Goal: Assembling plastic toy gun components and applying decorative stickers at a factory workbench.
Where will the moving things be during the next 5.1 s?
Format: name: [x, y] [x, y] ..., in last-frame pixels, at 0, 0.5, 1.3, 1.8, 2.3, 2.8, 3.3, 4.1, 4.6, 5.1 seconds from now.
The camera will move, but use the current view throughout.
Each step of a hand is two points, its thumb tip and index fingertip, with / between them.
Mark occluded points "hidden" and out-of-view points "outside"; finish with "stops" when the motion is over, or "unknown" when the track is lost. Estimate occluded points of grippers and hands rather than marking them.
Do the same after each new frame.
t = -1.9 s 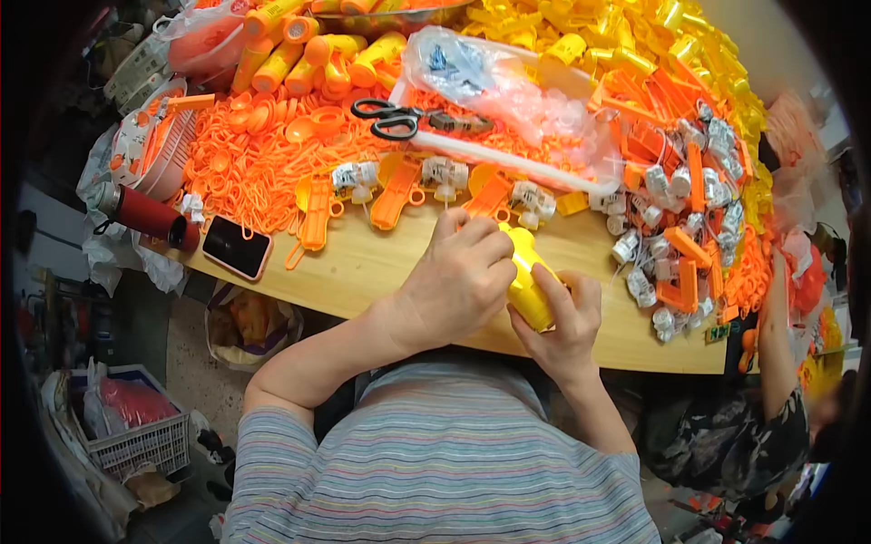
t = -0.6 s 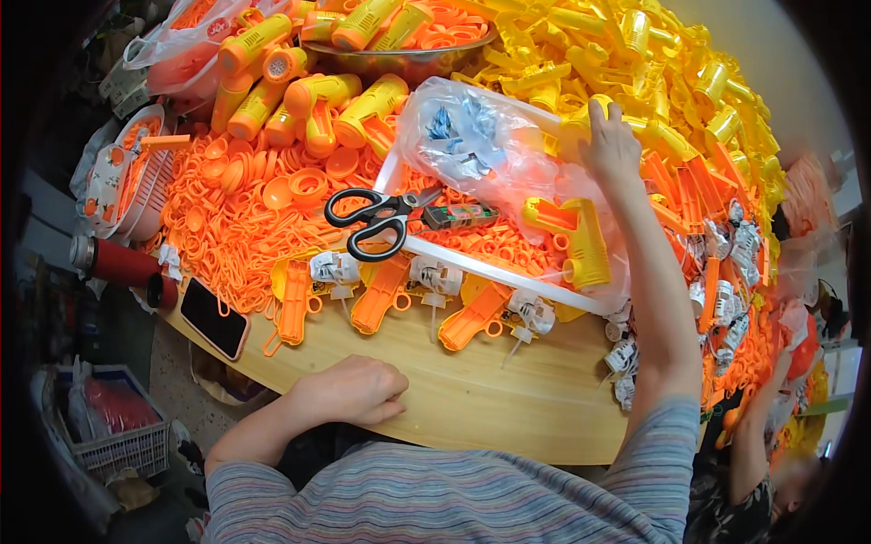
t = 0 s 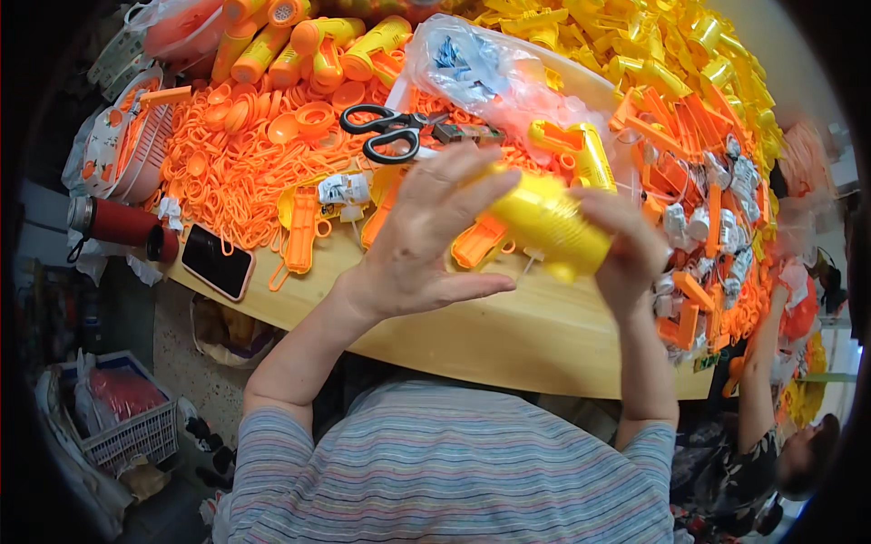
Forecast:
yellow toy gun shell half: [547, 222] [415, 259] [510, 274] [509, 272] [521, 295] [517, 329] [511, 330] [627, 151] stops
toy gun half with motor and orange grip: [485, 237] [507, 217] [487, 293] [486, 291] [510, 306] [506, 331] [503, 324] [612, 144] stops
toy gun half with motor and orange grip: [382, 211] [382, 211] [382, 211] [382, 211] [382, 211] [382, 211] [382, 211] [382, 211] [382, 211] [414, 196]
left hand: [499, 273]/[510, 185] [418, 283]/[418, 244] [498, 297]/[506, 249] [496, 297]/[505, 252] [499, 319]/[521, 281] [478, 266]/[486, 283] [478, 313]/[483, 303] [455, 277]/[454, 265] [424, 287]/[422, 275] [415, 236]/[412, 188]
right hand: [584, 220]/[589, 201] [528, 249]/[556, 211] [544, 319]/[567, 282] [540, 306]/[552, 281] [537, 296]/[547, 277] [528, 345]/[557, 312] [547, 312]/[504, 317] [636, 160]/[655, 156] [555, 33]/[551, 9] [589, 21]/[592, 8]

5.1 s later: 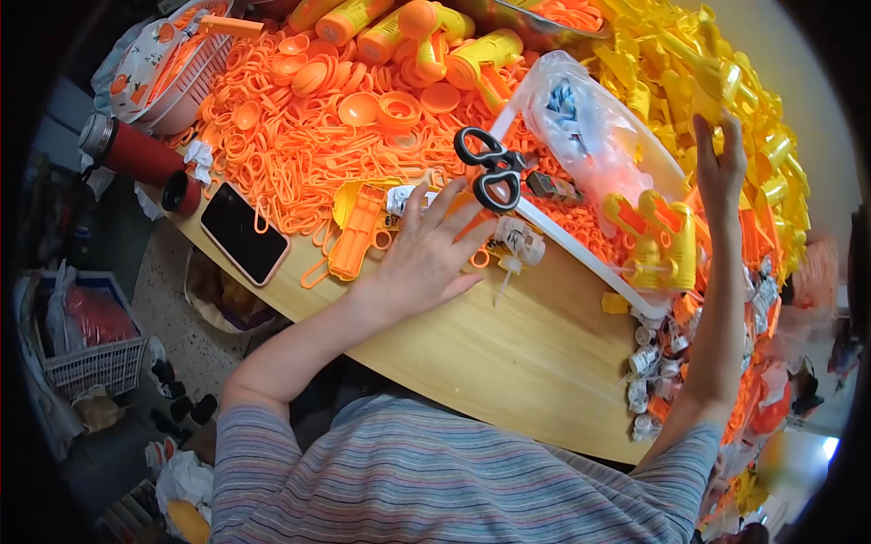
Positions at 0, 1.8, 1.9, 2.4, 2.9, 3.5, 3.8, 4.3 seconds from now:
yellow toy gun shell half: [713, 84] [541, 337] [540, 338] [543, 341] [548, 373] [550, 401] [557, 405] [561, 404]
toy gun half with motor and orange grip: [487, 234] [514, 349] [513, 350] [518, 352] [536, 380] [542, 403] [548, 408] [553, 406]
left hand: [475, 273]/[490, 227] [524, 352]/[553, 320] [523, 353]/[552, 321] [523, 358]/[553, 326] [546, 371]/[552, 335] [521, 335]/[538, 351] [533, 331]/[550, 357] [545, 312]/[557, 353]
right hand: [701, 123]/[707, 111] [574, 365]/[564, 351] [573, 364]/[562, 351] [573, 358]/[568, 345] [560, 380]/[580, 355] [545, 425]/[592, 390] [548, 431]/[598, 403] [559, 430]/[604, 398]

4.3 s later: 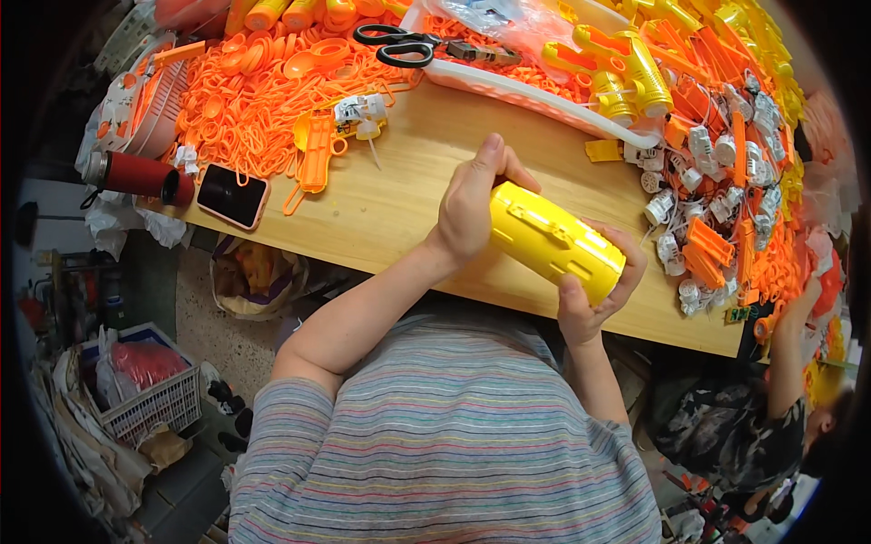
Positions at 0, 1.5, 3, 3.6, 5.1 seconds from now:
yellow toy gun shell half: [554, 242] [547, 255] [551, 253] [552, 261] [570, 229]
toy gun half with motor and orange grip: [546, 248] [530, 234] [535, 228] [535, 226] [547, 210]
toy gun half with motor and orange grip: [331, 132] [331, 132] [331, 132] [331, 132] [348, 124]
left hand: [485, 136]/[530, 188] [497, 205]/[508, 188] [501, 184]/[519, 169] [525, 287]/[553, 259] [374, 139]/[356, 94]
right hand: [563, 276]/[608, 230] [546, 259]/[538, 222] [579, 224]/[532, 217] [571, 227]/[530, 216] [534, 255]/[577, 210]

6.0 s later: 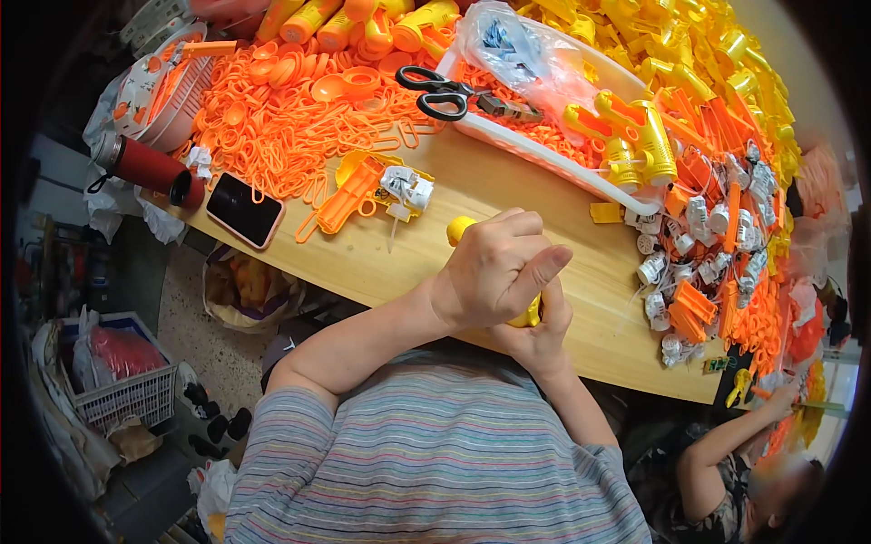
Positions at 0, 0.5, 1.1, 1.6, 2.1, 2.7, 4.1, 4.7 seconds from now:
yellow toy gun shell half: [525, 307] [604, 194] [602, 130] stops
toy gun half with motor and orange grip: [517, 310] [587, 170] [577, 124] stops
yellow toy gun shell half: hidden hidden hidden hidden [661, 22] [487, 161] [512, 244] [528, 279]
toy gun half with motor and orange grip: [373, 186] [389, 188] [416, 195] [499, 227] [509, 241] [482, 256] [490, 264] [514, 293]
left hand: [567, 262]/[530, 274] [393, 222]/[408, 168] [430, 232]/[429, 178] [499, 272]/[514, 216] [510, 284]/[526, 228] [505, 202]/[477, 132] [495, 262]/[511, 217] [509, 282]/[514, 242]
right hand: [481, 310]/[523, 262] [584, 196]/[614, 164] [592, 112]/[610, 104] [629, 79]/[640, 79] [676, 34]/[679, 44] [524, 191]/[505, 201] [549, 272]/[550, 260] [535, 283]/[555, 258]

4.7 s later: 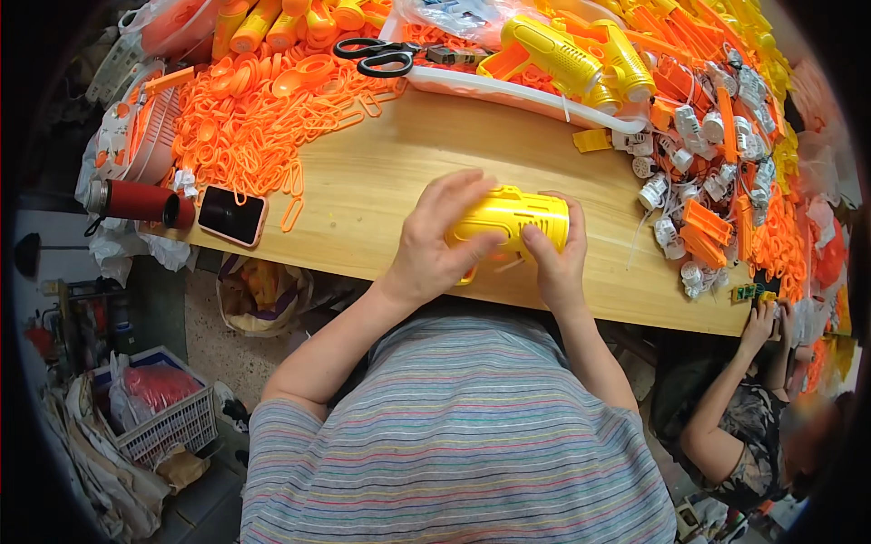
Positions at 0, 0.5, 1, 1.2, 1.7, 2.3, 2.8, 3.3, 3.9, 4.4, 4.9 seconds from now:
yellow toy gun shell half: [514, 220] [513, 242] [532, 254] [545, 230] [492, 252] [465, 231] [486, 246] [460, 235] [479, 215] [483, 213] [512, 230]
toy gun half with motor and orange grip: [501, 237] [502, 250] [521, 258] [536, 236] [481, 246] [443, 225] [464, 259] [443, 251] [462, 228] [466, 227] [496, 248]
orange nozzle ring: hidden hidden hidden hidden hidden hidden hidden hidden [309, 65] [379, 157] [428, 203]
left hand: [492, 226]/[489, 183] [455, 178]/[482, 202] [519, 249]/[527, 224] [522, 223]/[528, 201] [450, 194]/[453, 203] [345, 150]/[385, 182] [399, 215]/[415, 198] [374, 139]/[370, 111] [326, 83]/[311, 77] [383, 158]/[371, 142] [415, 211]/[438, 178]
right hand: [522, 223]/[542, 195] [515, 269]/[553, 224] [523, 277]/[561, 228] [552, 245]/[586, 209] [529, 232]/[482, 253] [457, 294]/[500, 217] [473, 270]/[494, 210] [447, 257]/[454, 201] [470, 214]/[471, 181] [476, 213]/[477, 179] [504, 230]/[504, 192]

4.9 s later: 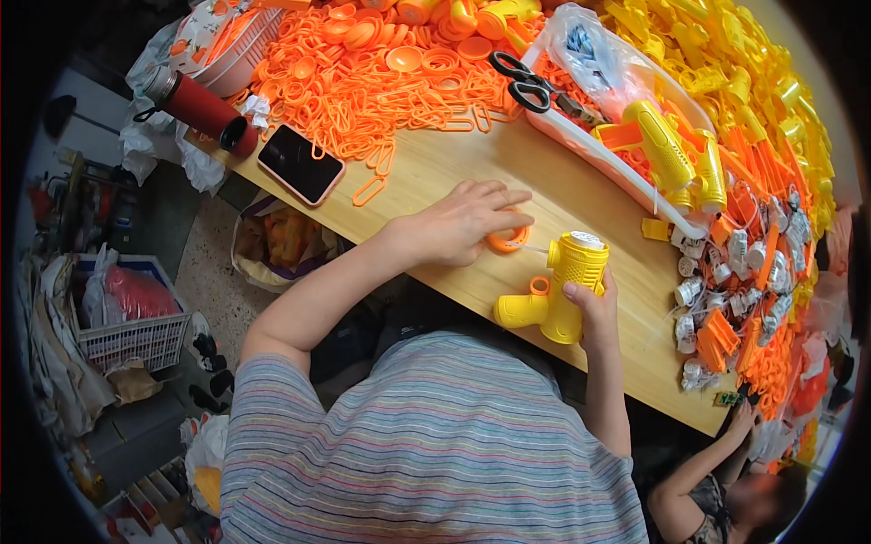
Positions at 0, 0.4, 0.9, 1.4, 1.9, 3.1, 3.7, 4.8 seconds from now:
yellow toy gun shell half: [572, 286] [546, 298] [512, 307] [505, 312] [500, 326] [528, 235] [502, 224] [477, 260]
toy gun half with motor and orange grip: [554, 296] [533, 310] [503, 322] [497, 330] [491, 346] [501, 226] [480, 214] [467, 262]
orange nozzle ring: [508, 234] [529, 224] [495, 268] [484, 281] hidden hidden hidden hidden
orange round cap: hidden hidden hidden hidden hidden hidden [429, 78] [469, 250]
left hand: [492, 235]/[527, 216] [529, 244]/[543, 211] [526, 259]/[521, 254] [514, 261]/[518, 267] [484, 300]/[529, 286] [418, 66]/[412, 57] [415, 76]/[420, 73] [506, 197]/[484, 208]
right hand: [569, 285]/[574, 249] [534, 295]/[542, 259] [492, 313]/[499, 273] [483, 322]/[487, 286] [478, 344]/[476, 285] [503, 270]/[531, 217] [472, 242]/[502, 204] [438, 262]/[468, 214]

